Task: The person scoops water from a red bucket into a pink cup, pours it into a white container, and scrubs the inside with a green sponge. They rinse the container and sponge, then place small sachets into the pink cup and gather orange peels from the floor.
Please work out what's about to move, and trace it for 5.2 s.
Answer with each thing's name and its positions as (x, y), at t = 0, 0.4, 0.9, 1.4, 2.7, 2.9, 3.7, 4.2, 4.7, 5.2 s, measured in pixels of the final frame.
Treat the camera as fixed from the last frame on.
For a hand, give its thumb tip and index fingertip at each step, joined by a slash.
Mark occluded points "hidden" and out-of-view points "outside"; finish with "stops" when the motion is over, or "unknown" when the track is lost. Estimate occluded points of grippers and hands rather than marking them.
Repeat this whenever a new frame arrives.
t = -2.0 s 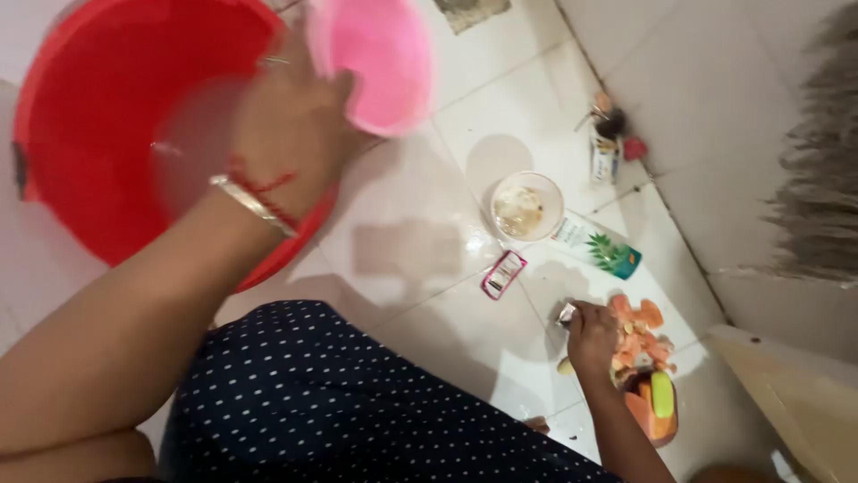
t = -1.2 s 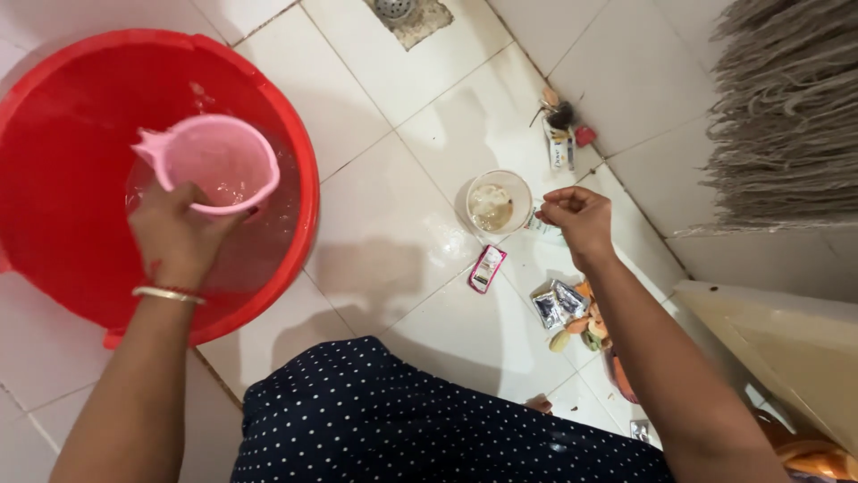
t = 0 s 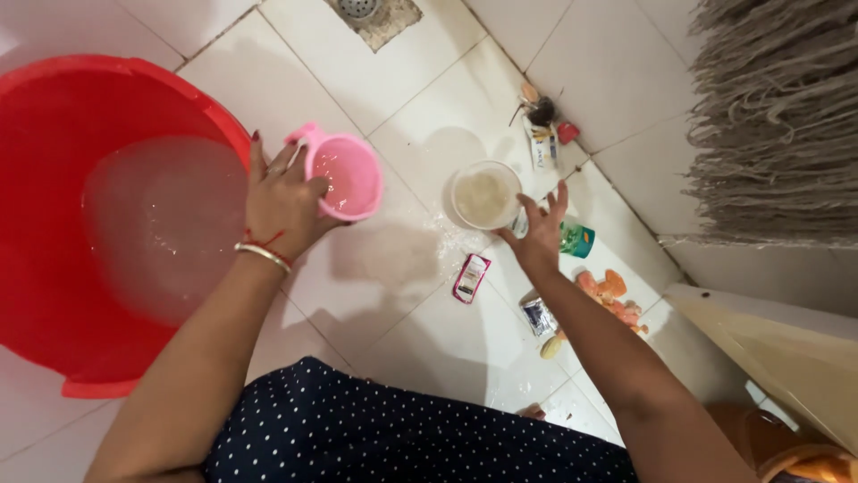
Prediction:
pink plastic mug: (343, 177) (335, 181) (325, 186) (334, 190) (460, 216) (444, 218) (402, 237) (409, 241) stops
white plastic container: (485, 196) (476, 202) (501, 149) (472, 218) (489, 237) (489, 237) (545, 249) (575, 273) (572, 296) (571, 308)
left hand: (350, 221)/(323, 193) (347, 230)/(318, 203) (349, 232)/(315, 203) (349, 234)/(316, 203) (453, 231)/(446, 217) (453, 225)/(438, 206) (407, 227)/(407, 221) (518, 208)/(566, 230) (528, 242)/(561, 255) (536, 241)/(570, 265)
right hand: (490, 235)/(514, 204) (484, 232)/(506, 215) (503, 166)/(485, 183) (484, 253)/(500, 228) (493, 225)/(483, 211) (486, 226)/(482, 212) (553, 285)/(559, 272) (603, 314)/(598, 283) (537, 301)/(555, 270) (536, 329)/(524, 315)

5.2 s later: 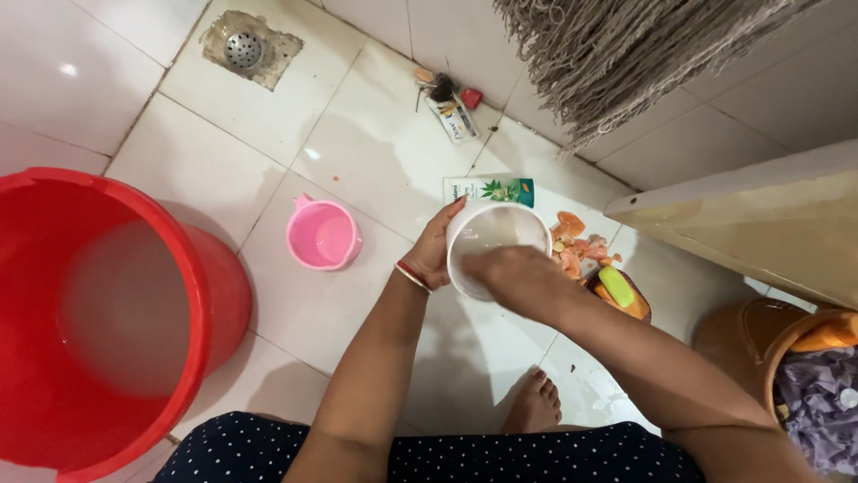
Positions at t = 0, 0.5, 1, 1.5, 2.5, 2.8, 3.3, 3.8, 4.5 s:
white plastic container: (497, 246) (501, 246) (510, 247) (499, 237) (494, 233) (485, 228) (472, 233) (373, 176) (466, 200)
left hand: (461, 198)/(502, 210) (469, 196)/(509, 210) (474, 194)/(512, 208) (460, 194)/(486, 195) (448, 200)/(483, 196) (442, 201)/(474, 193) (424, 198)/(463, 195) (320, 152)/(345, 138) (455, 206)/(434, 144)
right hand: (482, 280)/(469, 271) (495, 279)/(468, 253) (503, 276)/(500, 241) (483, 262)/(496, 229) (481, 247)/(480, 225) (462, 243)/(458, 219) (488, 244)/(463, 229) (501, 200)/(506, 220) (595, 351)/(603, 342)

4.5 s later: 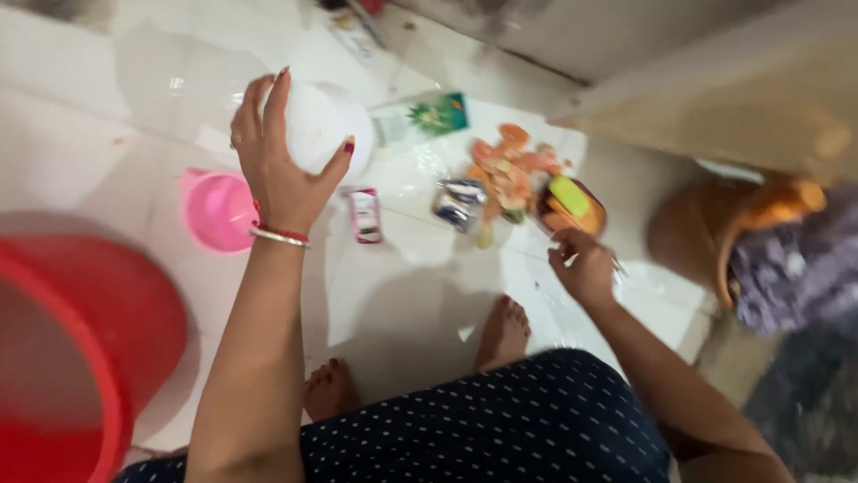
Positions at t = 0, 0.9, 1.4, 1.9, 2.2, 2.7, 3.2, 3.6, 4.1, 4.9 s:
white plastic container: (323, 131) (434, 209) (421, 231) (348, 214) (355, 226) (364, 218) (371, 207) stops
green oval scrubber: hidden (616, 372) (544, 287) (434, 252) (423, 261) (401, 266) (413, 222) (408, 253) (409, 234) (403, 235)
left hand: (343, 141)/(282, 70) (399, 189)/(421, 183) (438, 246)/(420, 195) (371, 214)/(352, 175) (381, 230)/(369, 195) (387, 225)/(379, 196) (392, 208)/(382, 188) (395, 207)/(383, 188) (394, 205)/(381, 184) (362, 231)/(391, 169)
right hand: (549, 251)/(555, 240) (550, 328)/(580, 314) (531, 304)/(560, 280) (429, 270)/(409, 249) (435, 291)/(412, 259) (412, 285)/(392, 248) (419, 261)/(401, 225) (420, 272)/(397, 236) (418, 264)/(390, 226) (414, 260)/(389, 224)

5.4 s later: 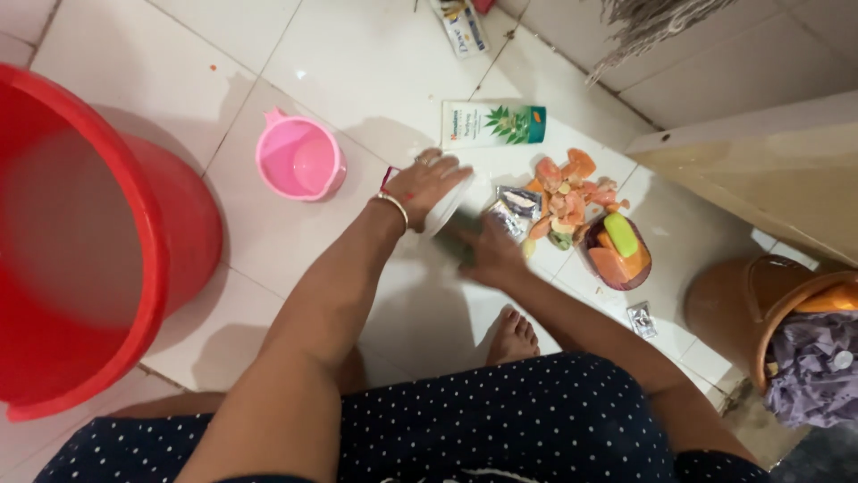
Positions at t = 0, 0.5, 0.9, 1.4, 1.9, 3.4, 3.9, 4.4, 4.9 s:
green oval scrubber: (460, 237) (455, 238) (456, 257) (471, 229) (465, 226) (457, 239) (475, 215) (448, 241) (463, 219)
left hand: (429, 216)/(474, 172) (422, 214)/(459, 188) (441, 206)/(472, 172) (441, 199)/(473, 176) (426, 217)/(467, 174) (438, 199)/(472, 184) (436, 193)/(467, 170) (429, 198)/(464, 169) (430, 198)/(463, 173)
right hand: (467, 264)/(454, 221) (460, 269)/(443, 224) (462, 291)/(445, 243) (470, 261)/(459, 219) (469, 260)/(459, 214) (462, 268)/(451, 220) (476, 253)/(465, 206) (455, 273)/(440, 220) (463, 248)/(449, 211)

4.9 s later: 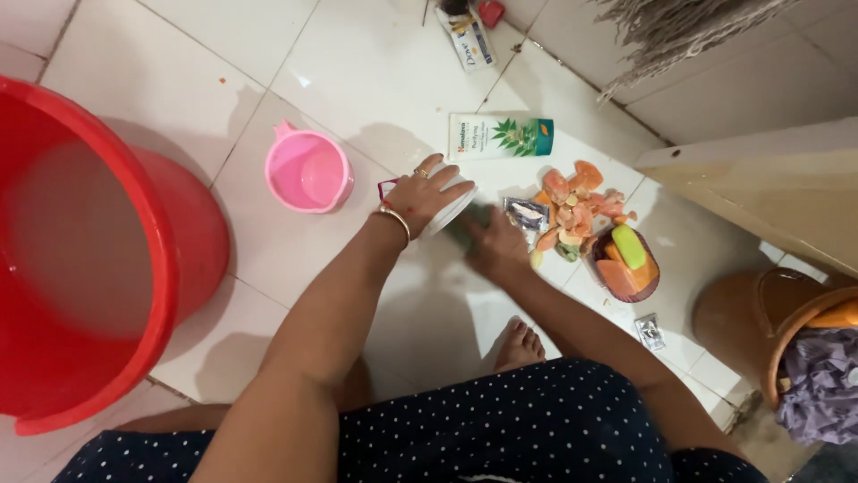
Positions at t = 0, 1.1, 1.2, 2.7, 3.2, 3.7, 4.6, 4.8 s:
white plastic container: (441, 197) (438, 194) (433, 199) (431, 204) (433, 201) (430, 203) (422, 207) (424, 197)
green oval scrubber: (469, 228) (466, 227) (450, 243) (474, 233) (461, 228) (458, 235) (438, 251) (459, 222)
left hand: (436, 207)/(469, 183) (434, 207)/(467, 180) (433, 208)/(465, 180) (407, 231)/(457, 171) (416, 230)/(449, 200) (415, 229)/(458, 187) (404, 220)/(448, 176) (411, 224)/(445, 174)
right hand: (469, 258)/(455, 220) (465, 261)/(455, 214) (458, 272)/(447, 226) (478, 271)/(469, 218) (461, 264)/(453, 218) (461, 272)/(448, 222) (450, 279)/(432, 229) (460, 260)/(447, 210)

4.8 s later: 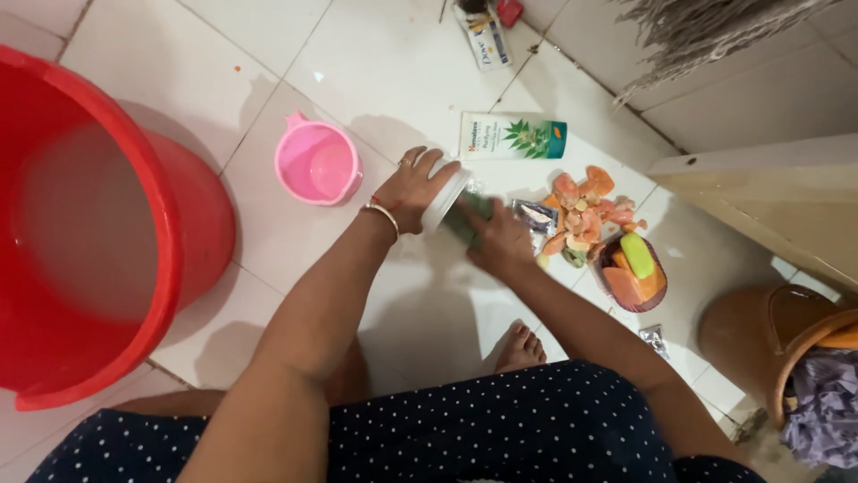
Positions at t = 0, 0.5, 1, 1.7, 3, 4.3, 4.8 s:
white plastic container: (436, 192) (437, 193) (434, 192) (452, 182) (444, 181) (441, 189) (442, 191)
green oval scrubber: (469, 219) (460, 230) (467, 219) (473, 222) (477, 209) (498, 244) (470, 235)
left hand: (421, 218)/(458, 169) (416, 215)/(461, 169) (411, 215)/(464, 163) (432, 187)/(475, 166) (425, 192)/(462, 163) (426, 212)/(454, 158) (418, 197)/(461, 164)
right hand: (468, 257)/(457, 205) (465, 264)/(450, 212) (475, 253)/(458, 203) (474, 256)/(467, 206) (477, 246)/(468, 198) (489, 280)/(497, 226) (471, 267)/(463, 214)

